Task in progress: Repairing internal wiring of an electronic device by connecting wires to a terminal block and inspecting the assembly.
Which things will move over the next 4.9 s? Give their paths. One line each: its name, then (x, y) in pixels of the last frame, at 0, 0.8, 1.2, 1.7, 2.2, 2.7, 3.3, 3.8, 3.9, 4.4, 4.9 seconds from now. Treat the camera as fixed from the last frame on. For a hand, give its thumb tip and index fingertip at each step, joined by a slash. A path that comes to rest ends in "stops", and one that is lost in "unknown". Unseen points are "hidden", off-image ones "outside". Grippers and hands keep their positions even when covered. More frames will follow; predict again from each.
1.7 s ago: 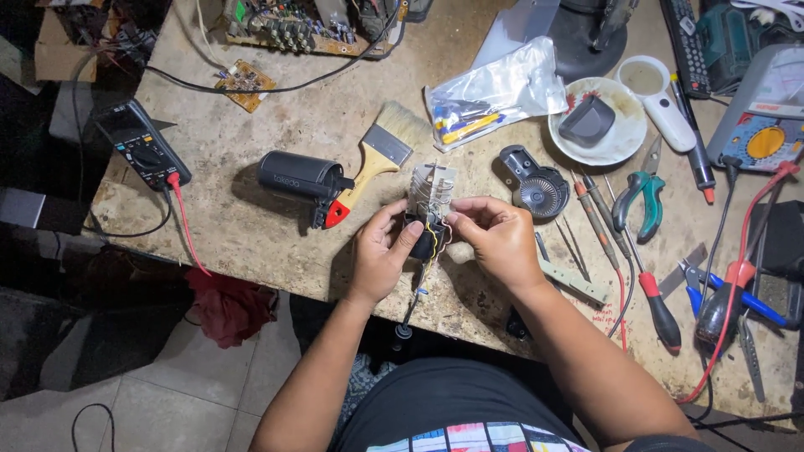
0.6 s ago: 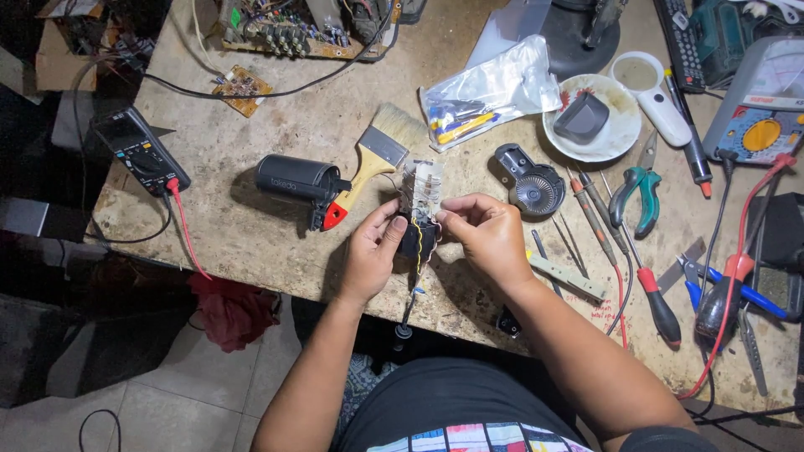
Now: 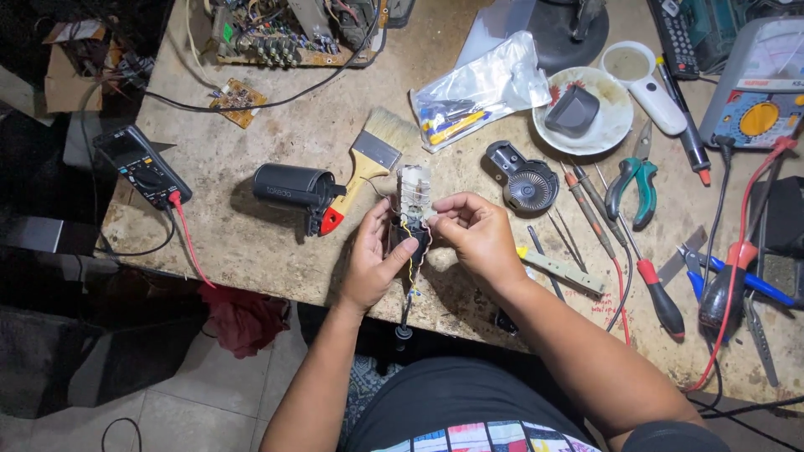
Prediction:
left hand: (417, 244)/(392, 199) (403, 241)/(382, 197) (422, 247)/(383, 199) (422, 245)/(382, 201) (426, 246)/(388, 203) (424, 248)/(383, 202) (388, 200)/(388, 195) (392, 207)/(388, 199) stops

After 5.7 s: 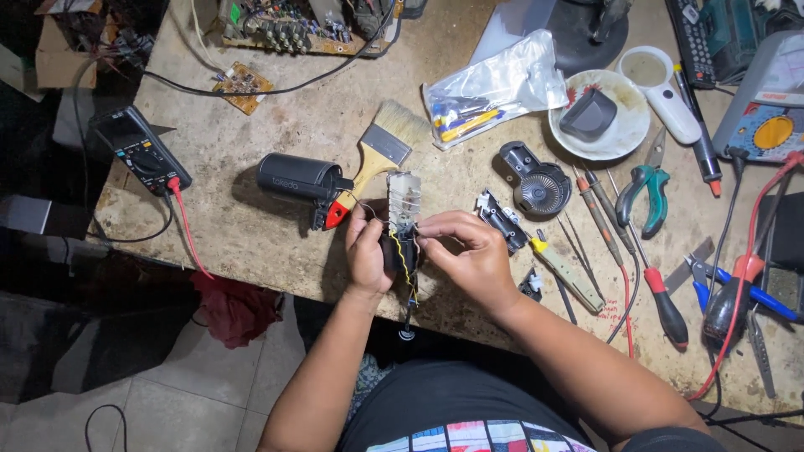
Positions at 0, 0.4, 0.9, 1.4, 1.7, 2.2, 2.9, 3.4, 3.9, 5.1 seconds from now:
hair dryer heating element and motor assembly: (402, 225) (398, 228) (401, 228) (442, 188) (461, 168) (469, 165) (474, 171) (473, 170) (461, 169) (462, 168)
metal tweezers: (578, 247) (578, 247) (578, 242) (578, 237) (604, 231) (504, 183) (513, 191) (514, 192) (514, 195) (517, 203)
left hand: (387, 208)/(386, 198) (396, 210)/(404, 208) (388, 216)/(408, 213) (433, 169)/(454, 166) (459, 157)/(480, 155) (467, 151)/(487, 155) (472, 157)/(485, 157) (472, 153)/(486, 155) (461, 150)/(479, 153) (455, 149)/(481, 155)
right hand: (421, 240)/(418, 233) (414, 254)/(409, 252) (559, 191)/(565, 166) (585, 250)/(590, 241) (597, 241)/(604, 235) (500, 184)/(497, 170) (507, 186)/(503, 172) (507, 188)/(504, 175) (510, 189)/(502, 182) (512, 187)/(501, 181)

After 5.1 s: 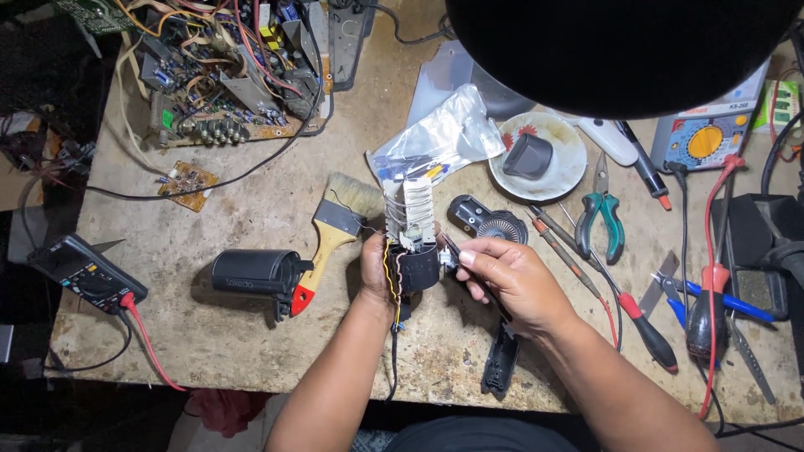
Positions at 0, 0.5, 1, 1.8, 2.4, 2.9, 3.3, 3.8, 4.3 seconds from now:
left hand: (403, 220)/(429, 221) (404, 224)/(423, 220) (407, 223)/(427, 222) (405, 223)/(426, 223) (407, 226)/(431, 223) (415, 224)/(433, 221) (415, 226)/(435, 221) (419, 240)/(429, 220) (418, 229)/(413, 208)

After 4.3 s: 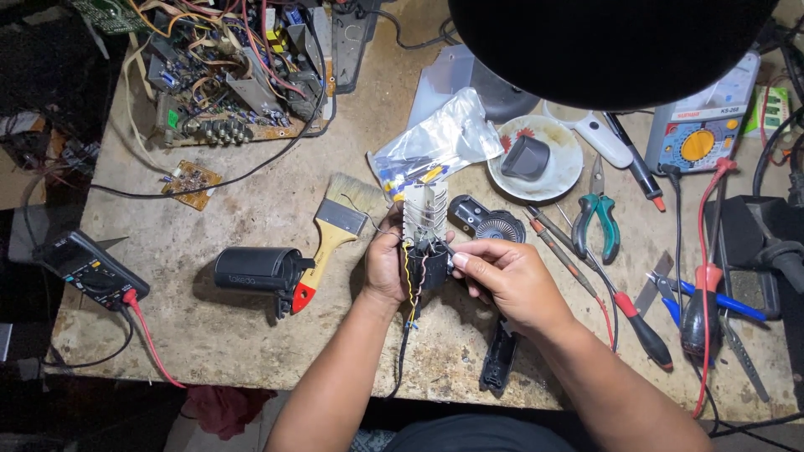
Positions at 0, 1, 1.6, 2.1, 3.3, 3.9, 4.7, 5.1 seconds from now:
metal tweezers: (465, 264) (469, 266) (469, 265) (468, 263) (467, 258) (466, 248) (475, 239) (461, 234)
left hand: (419, 226)/(414, 206) (426, 237)/(422, 216) (426, 238)/(423, 216) (421, 236)/(421, 216) (427, 224)/(423, 205) (407, 224)/(403, 213) (422, 228)/(422, 213) (428, 230)/(428, 215)
right hand: (459, 257)/(452, 248) (460, 261)/(455, 251) (461, 259)/(451, 252) (455, 255)/(448, 247) (460, 252)/(453, 247) (461, 248)/(456, 236) (494, 245)/(478, 242) (470, 239)/(471, 240)

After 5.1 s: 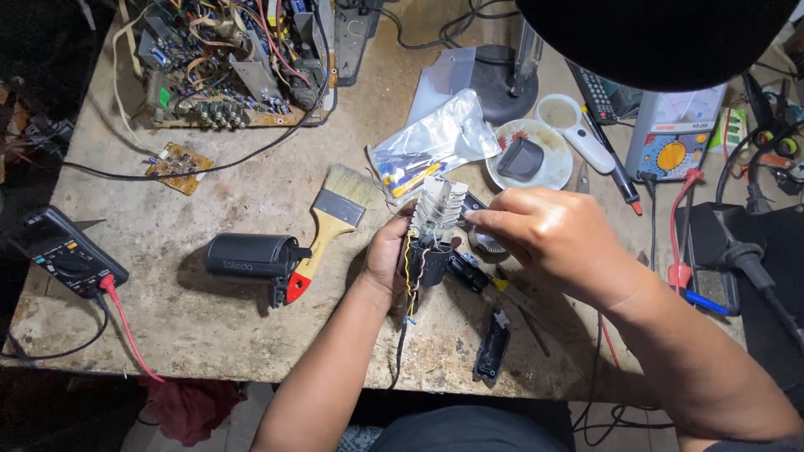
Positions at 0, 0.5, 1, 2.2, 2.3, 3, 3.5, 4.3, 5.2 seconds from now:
hair dryer heating element and motor assembly: (432, 232) (432, 234) (434, 235) (448, 244) (450, 243) (451, 245) (446, 242) (442, 236) (442, 237)
metal tweezers: (476, 220) (469, 223) (468, 228) (488, 237) (489, 237) (490, 238) (483, 234) (477, 227) (477, 228)
left hand: (434, 220)/(434, 205) (437, 218)/(438, 204) (430, 224)/(431, 210) (437, 228)/(439, 218) (442, 229)/(444, 217) (447, 236)/(452, 222) (444, 228)/(454, 217) (432, 234)/(431, 174) (439, 232)/(437, 188)
right hand: (486, 224)/(485, 226) (488, 225)/(484, 223) (483, 235)/(476, 228) (492, 241)/(486, 241) (493, 243)/(486, 241) (488, 241)/(482, 242) (478, 237)/(472, 234) (472, 224)/(465, 224) (471, 225)/(465, 222)

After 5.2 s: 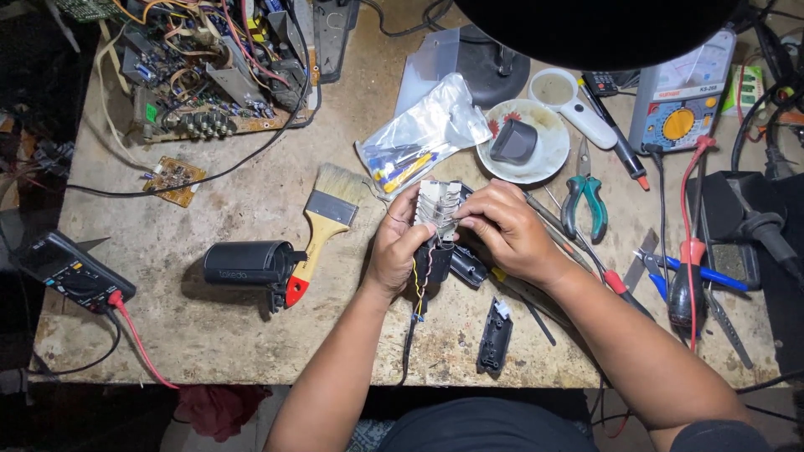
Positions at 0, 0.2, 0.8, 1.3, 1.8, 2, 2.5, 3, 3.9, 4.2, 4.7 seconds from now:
metal tweezers: (469, 222) (468, 221) (474, 223) (491, 223) (476, 218) (475, 218) (471, 215) (466, 216) (483, 216) (462, 238) (461, 239)
left hand: (431, 228)/(427, 183) (435, 226)/(425, 179) (445, 231)/(424, 180) (444, 228)/(423, 178) (448, 231)/(426, 181) (445, 231)/(424, 180) (448, 233)/(429, 182) (452, 234)/(435, 184) (439, 220)/(424, 186) stops
right hand: (461, 220)/(456, 217) (463, 219)/(460, 216) (475, 223)/(471, 219) (493, 222)/(489, 219) (491, 217)/(488, 220) (490, 217)/(489, 220) (478, 208)/(483, 213) (471, 212)/(481, 216) (486, 227)/(477, 216) (459, 244)/(458, 231) (461, 243)/(456, 230)

